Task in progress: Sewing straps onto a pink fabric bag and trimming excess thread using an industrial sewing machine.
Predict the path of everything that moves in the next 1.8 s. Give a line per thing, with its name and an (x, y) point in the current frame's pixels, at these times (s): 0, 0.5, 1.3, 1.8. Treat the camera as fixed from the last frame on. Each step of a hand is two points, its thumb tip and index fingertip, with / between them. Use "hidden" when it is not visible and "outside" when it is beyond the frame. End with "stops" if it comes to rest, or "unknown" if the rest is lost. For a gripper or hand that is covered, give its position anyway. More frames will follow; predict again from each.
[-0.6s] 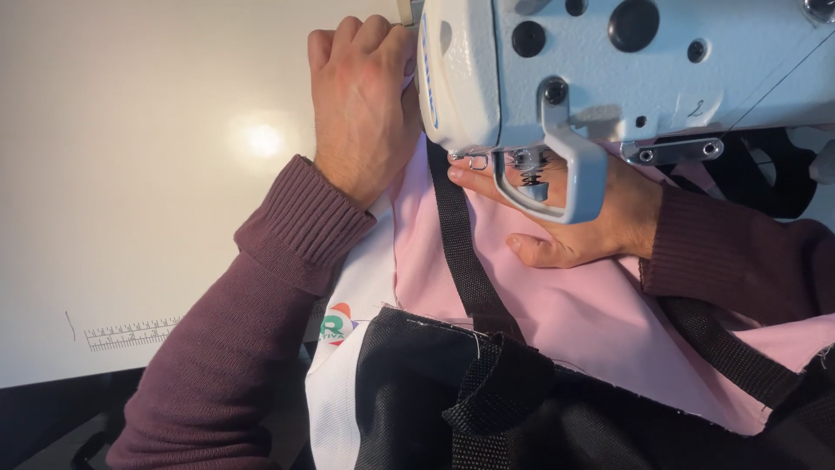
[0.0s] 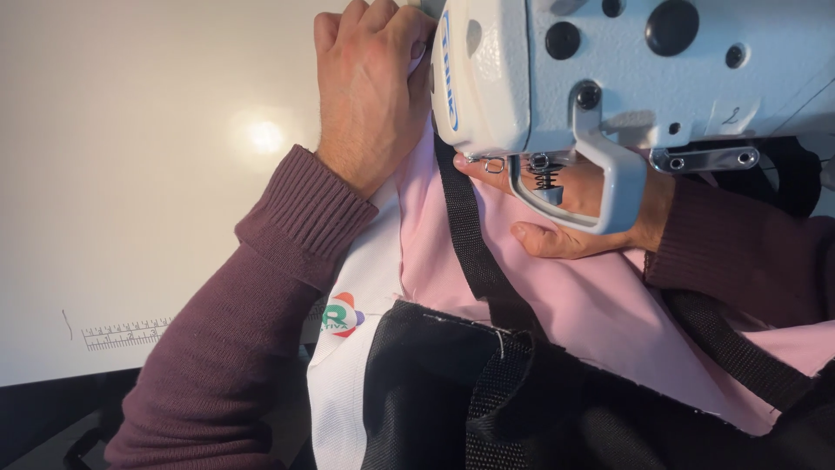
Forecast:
pink, white and black fabric bag: (509, 311) (483, 279) (531, 277) (532, 282)
left hand: (426, 58)/(427, 40) (420, 28)/(397, 17) (450, 31)/(429, 22) (441, 55)/(432, 38)
right hand: (516, 243)/(466, 164) (507, 232)/(465, 165) (530, 220)/(504, 162) (530, 222)/(509, 160)

